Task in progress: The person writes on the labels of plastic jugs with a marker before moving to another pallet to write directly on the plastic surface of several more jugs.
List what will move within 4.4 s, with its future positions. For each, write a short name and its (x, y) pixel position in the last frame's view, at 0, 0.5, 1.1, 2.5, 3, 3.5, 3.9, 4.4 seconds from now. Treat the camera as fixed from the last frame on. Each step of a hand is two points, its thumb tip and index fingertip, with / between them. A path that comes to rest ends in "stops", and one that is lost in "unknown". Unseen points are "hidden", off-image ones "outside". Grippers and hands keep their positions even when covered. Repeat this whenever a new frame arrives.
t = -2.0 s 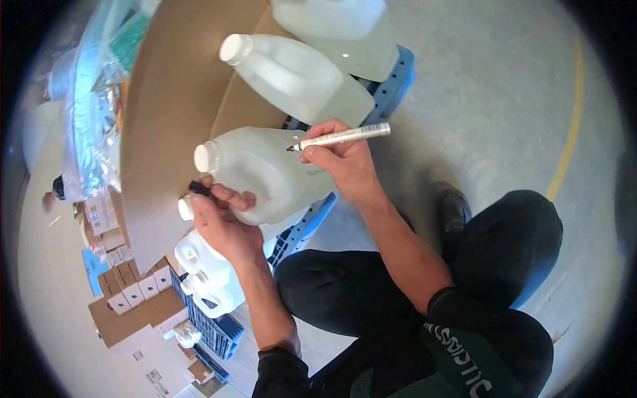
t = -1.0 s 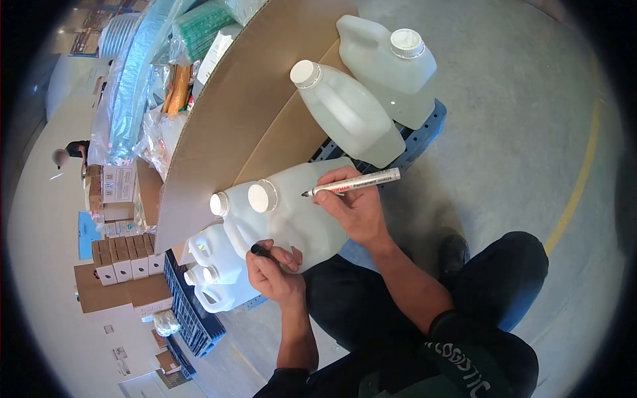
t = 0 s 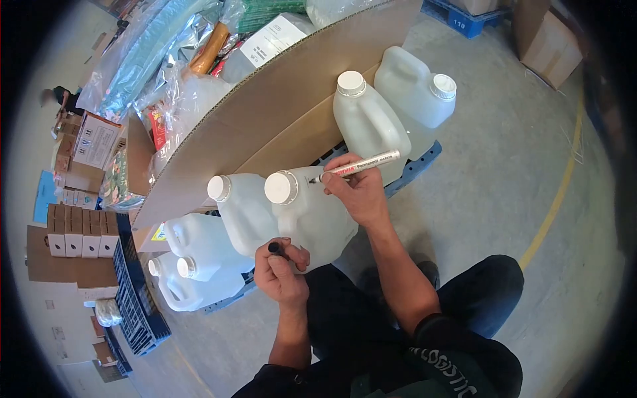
white permanent marker: (356, 167) (362, 168) (364, 172) (371, 185) (390, 188) (473, 189) (468, 190) (415, 206)
black marker cap: (276, 249) (275, 248) (276, 248) (275, 248) (275, 241) (283, 143) (336, 145) (232, 207)
translucent plastic jug with white cap: (311, 214) (312, 213) (312, 212) (313, 212) (312, 210) (328, 180) (333, 179) (333, 179)
translucent plastic jug with white cap: (245, 212) (245, 212) (245, 212) (245, 212) (245, 212) (245, 212) (245, 212) (281, 217)
left hand: (271, 256)/(285, 243) (268, 257)/(286, 243) (269, 257)/(286, 243) (269, 256)/(284, 244) (271, 247)/(283, 234) (282, 146)/(300, 139) (320, 145)/(332, 150) (229, 211)/(244, 214)
right hand: (323, 175)/(327, 169) (332, 171)/(333, 166) (333, 175)/(335, 170) (343, 187)/(344, 183) (363, 185)/(363, 181) (461, 175)/(457, 171) (458, 190)/(453, 182) (392, 232)/(391, 226)

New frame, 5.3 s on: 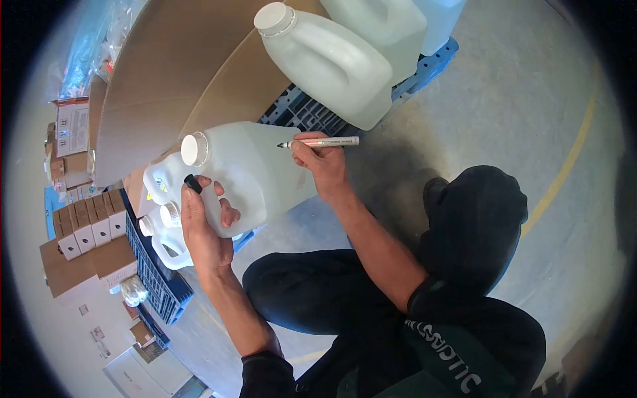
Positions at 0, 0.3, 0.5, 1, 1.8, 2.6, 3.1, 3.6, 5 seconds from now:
right hand: (296, 147)/(296, 143) (293, 146)/(294, 144) (295, 146)/(296, 145) (300, 144)/(300, 143) (304, 143)/(306, 141) (299, 146)/(299, 143) (301, 146)/(301, 144) (304, 145)/(305, 142) (309, 143)/(309, 143)

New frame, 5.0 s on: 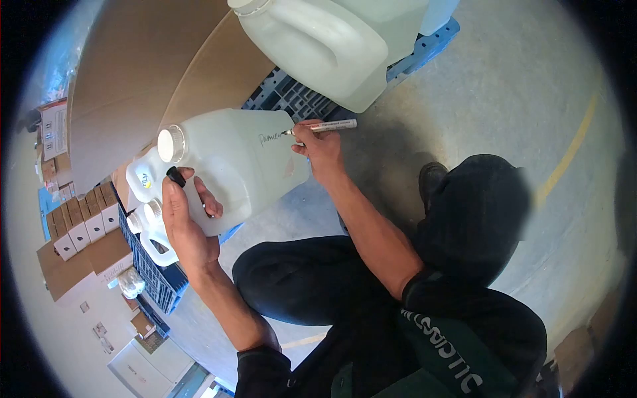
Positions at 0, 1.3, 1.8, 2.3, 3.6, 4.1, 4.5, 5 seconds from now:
white permanent marker: (320, 127) (321, 122) (322, 123) (325, 122) (331, 128) stops
black marker cap: (176, 176) (173, 162) (172, 163) hidden (172, 162) stops
left hand: (169, 182)/(189, 171) (167, 171)/(187, 154) (166, 173)/(188, 153) unknown
right hand: (296, 128)/(297, 128) (293, 130)/(292, 126) (295, 129)/(295, 126) (298, 128)/(300, 124) (304, 134)/(304, 132) (306, 135)/(306, 132) stops

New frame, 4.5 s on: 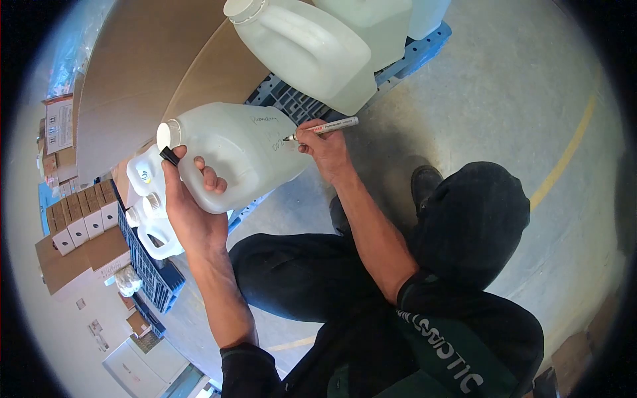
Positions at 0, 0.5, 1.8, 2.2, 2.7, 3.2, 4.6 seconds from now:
white permanent marker: (322, 129) (325, 130) (369, 126) (292, 172) (276, 173) (255, 163) (251, 162)
black marker cap: (170, 156) (170, 156) (177, 82) (124, 189) (133, 192) (148, 201) (158, 193)
translucent plastic jug with white cap: (233, 154) (234, 154) (247, 106) (244, 98) stops
translucent plastic jug with white cap: (147, 179) (147, 179) (147, 179) (147, 179) (161, 235) (150, 255) (153, 225)
left hand: (164, 164)/(185, 148) (164, 164)/(184, 148) (171, 92)/(191, 83) (121, 191)/(132, 187) (132, 199)/(147, 190) (145, 204)/(159, 196) (153, 197)/(169, 195)
right hand: (298, 132)/(300, 130) (300, 132)/(301, 131) (353, 120)/(350, 124) (276, 186)/(277, 189) (252, 189)/(256, 188) (237, 171)/(237, 166) (231, 169)/(232, 166)

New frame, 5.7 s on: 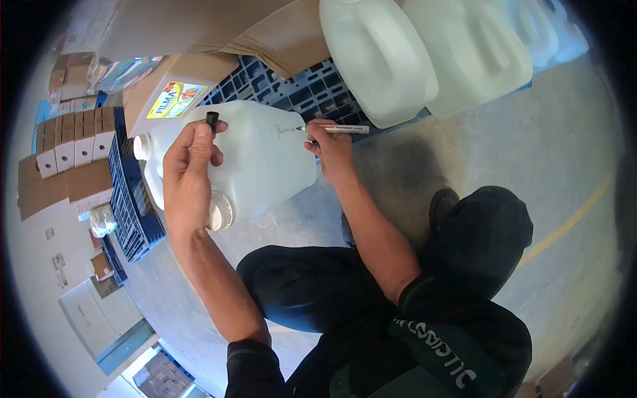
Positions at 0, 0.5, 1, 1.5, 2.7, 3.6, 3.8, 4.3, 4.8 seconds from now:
white permanent marker: (334, 129) (337, 131) (329, 145) (332, 144) (333, 149) (334, 150) (335, 152) (337, 151) (365, 146)
black marker cap: (212, 121) (211, 119) (208, 124) (208, 124) (209, 123) (208, 124) (209, 123) (207, 124) (185, 105)
translucent plastic jug with white cap: (259, 161) (249, 158) (240, 163) (240, 163) (245, 159) (248, 158) (249, 159) (250, 159) (253, 155)
left hand: (205, 123)/(223, 129) (203, 122)/(222, 129) (202, 126)/(223, 134) (203, 127)/(223, 134) (203, 126)/(222, 133) (203, 127)/(223, 132) (204, 128)/(222, 134) (203, 128)/(221, 135) (176, 112)/(203, 107)
right hand: (310, 126)/(312, 124) (311, 129)/(313, 127) (304, 144)/(304, 141) (307, 144)/(308, 140) (310, 151)/(311, 146) (312, 151)/(313, 149) (313, 152)/(315, 151) (315, 152)/(317, 150) (341, 147)/(341, 147)

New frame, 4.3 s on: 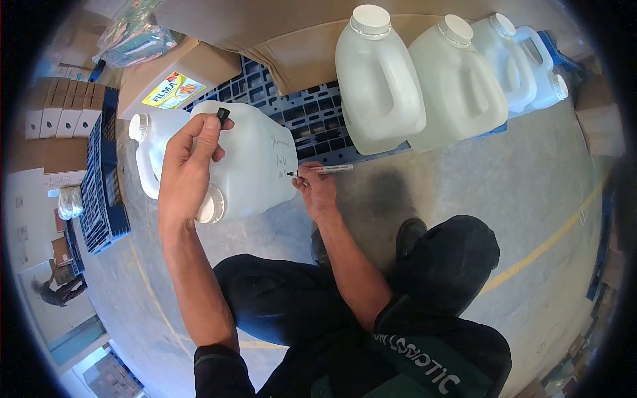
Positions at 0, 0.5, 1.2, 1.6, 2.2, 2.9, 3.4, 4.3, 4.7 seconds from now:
white permanent marker: (322, 170) (353, 167) (294, 200) (259, 164) (217, 139) (222, 139) (228, 137) (233, 137) (236, 136)
black marker cap: (222, 115) (207, 91) (122, 130) (120, 153) (112, 171) stops
translucent plastic jug with white cap: (247, 161) (250, 157) (293, 104) stops
translucent plastic jug with white cap: (156, 147) (156, 147) (185, 167) (177, 163) (165, 170) stops
left hand: (219, 117)/(231, 129) (198, 95)/(222, 98) (122, 130)/(126, 132) (123, 158)/(130, 158) (111, 178)/(122, 173) stops
right hand: (302, 168)/(304, 167) (331, 166)/(330, 165) (260, 218)/(260, 206) (231, 163)/(235, 157) (192, 152)/(197, 149) (200, 152)/(203, 147) (205, 150)/(208, 146) (210, 148)/(214, 143) (212, 145)/(216, 142)

